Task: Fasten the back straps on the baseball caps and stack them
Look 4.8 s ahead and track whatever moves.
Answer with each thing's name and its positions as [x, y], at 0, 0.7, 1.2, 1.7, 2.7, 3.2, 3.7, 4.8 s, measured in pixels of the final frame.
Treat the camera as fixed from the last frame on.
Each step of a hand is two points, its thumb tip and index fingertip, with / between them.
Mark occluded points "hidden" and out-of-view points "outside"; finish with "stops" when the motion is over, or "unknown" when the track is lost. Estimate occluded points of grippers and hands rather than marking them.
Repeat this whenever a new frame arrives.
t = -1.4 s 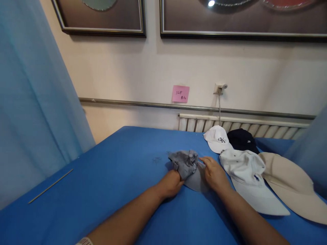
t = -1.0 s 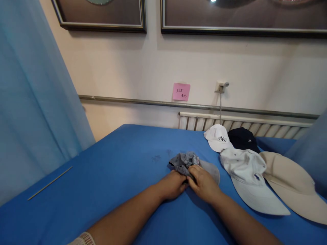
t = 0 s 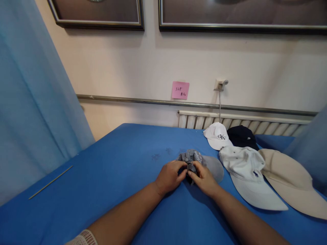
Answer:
gray denim baseball cap: [198, 162] [199, 162] [200, 163] [200, 163] [200, 163] [199, 163] [194, 164] [191, 167]
left hand: [186, 171]/[189, 168] [184, 171]/[185, 173] [186, 172]/[186, 173] [183, 168]/[183, 172] [184, 167]/[185, 165] [184, 169]/[185, 170] [168, 158]/[169, 158] [166, 151]/[164, 152]
right hand: [190, 172]/[188, 168] [188, 171]/[188, 176] [188, 173]/[190, 178] [189, 173]/[184, 173] [189, 170]/[186, 173] [190, 170]/[190, 176] [192, 167]/[190, 174] [192, 169]/[188, 169]

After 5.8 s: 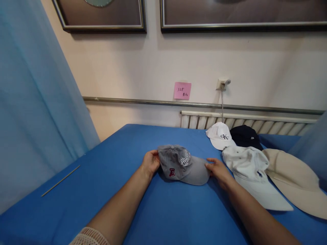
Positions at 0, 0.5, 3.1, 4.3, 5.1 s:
gray denim baseball cap: [181, 165] [189, 149] [146, 149] [144, 154] [144, 154]
pale blue baseball cap: [252, 174] [252, 174] [252, 174] [255, 172] [214, 160]
left hand: [161, 152]/[163, 148] [162, 148]/[160, 148] [137, 146]/[138, 143] [174, 161]/[177, 159] [182, 172]/[191, 167]
right hand: [204, 163]/[205, 159] [208, 158]/[210, 154] [195, 168]/[191, 165] [229, 161]/[226, 160] [202, 172]/[193, 169]

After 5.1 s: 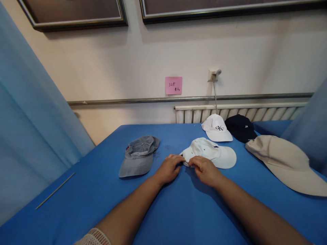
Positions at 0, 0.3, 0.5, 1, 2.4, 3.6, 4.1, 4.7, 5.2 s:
pale blue baseball cap: [208, 153] [208, 153] [208, 153] [208, 153] [208, 155] [198, 160] [198, 160] [191, 162] [192, 164]
left hand: [179, 169]/[187, 162] [183, 169]/[187, 163] [185, 168]/[187, 165] [184, 162]/[182, 163] [185, 164]/[185, 161] [165, 155]/[165, 144] [179, 164]/[179, 155] [176, 156]/[175, 150] [178, 161]/[179, 154]
right hand: [198, 167]/[189, 165] [195, 163]/[189, 163] [194, 166]/[188, 163] [190, 167]/[188, 164] [189, 167]/[187, 159] [211, 148]/[211, 145] [220, 147]/[220, 145] [210, 149]/[209, 145] [209, 148]/[208, 148]

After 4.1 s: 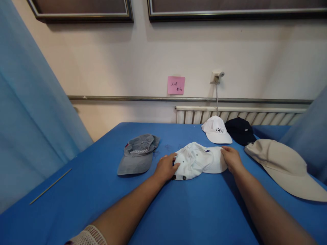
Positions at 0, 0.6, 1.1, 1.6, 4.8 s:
pale blue baseball cap: [198, 161] [192, 162] [192, 165] [192, 168] [138, 150]
left hand: [179, 163]/[178, 155] [176, 155]/[175, 149] [178, 161]/[180, 154] [174, 163]/[176, 161] unknown
right hand: [220, 149]/[220, 147] [211, 150]/[209, 146] [209, 150]/[208, 149] [209, 150]/[208, 151] [186, 167]/[184, 163]

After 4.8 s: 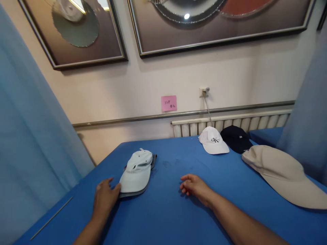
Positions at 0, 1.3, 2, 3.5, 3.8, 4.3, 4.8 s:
white CK baseball cap: [213, 140] [196, 159] [203, 165] [203, 167] [202, 166] [201, 165] [199, 165]
right hand: [182, 185]/[181, 181] [217, 165]/[221, 165] [188, 184]/[183, 172] [185, 182]/[185, 173] [185, 181]/[185, 177] [186, 180]/[186, 177] [183, 183]/[181, 178]

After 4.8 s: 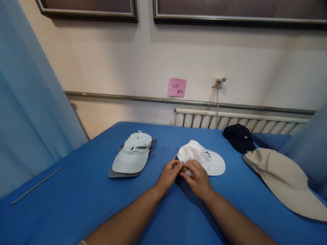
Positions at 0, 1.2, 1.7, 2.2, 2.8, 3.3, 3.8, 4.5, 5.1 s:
white CK baseball cap: [201, 157] [198, 135] [179, 145] [160, 145] [134, 144] stops
beige baseball cap: [284, 178] [284, 178] [284, 178] [284, 178] [284, 178] [284, 178] [243, 171] [198, 163] [203, 161]
left hand: [182, 162]/[182, 167] [170, 156]/[169, 155] [176, 159]/[173, 155] unknown
right hand: [183, 172]/[181, 167] [209, 157]/[212, 154] [184, 170]/[185, 169] [183, 174]/[183, 173] [182, 172]/[183, 171] [260, 176]/[269, 172] unknown

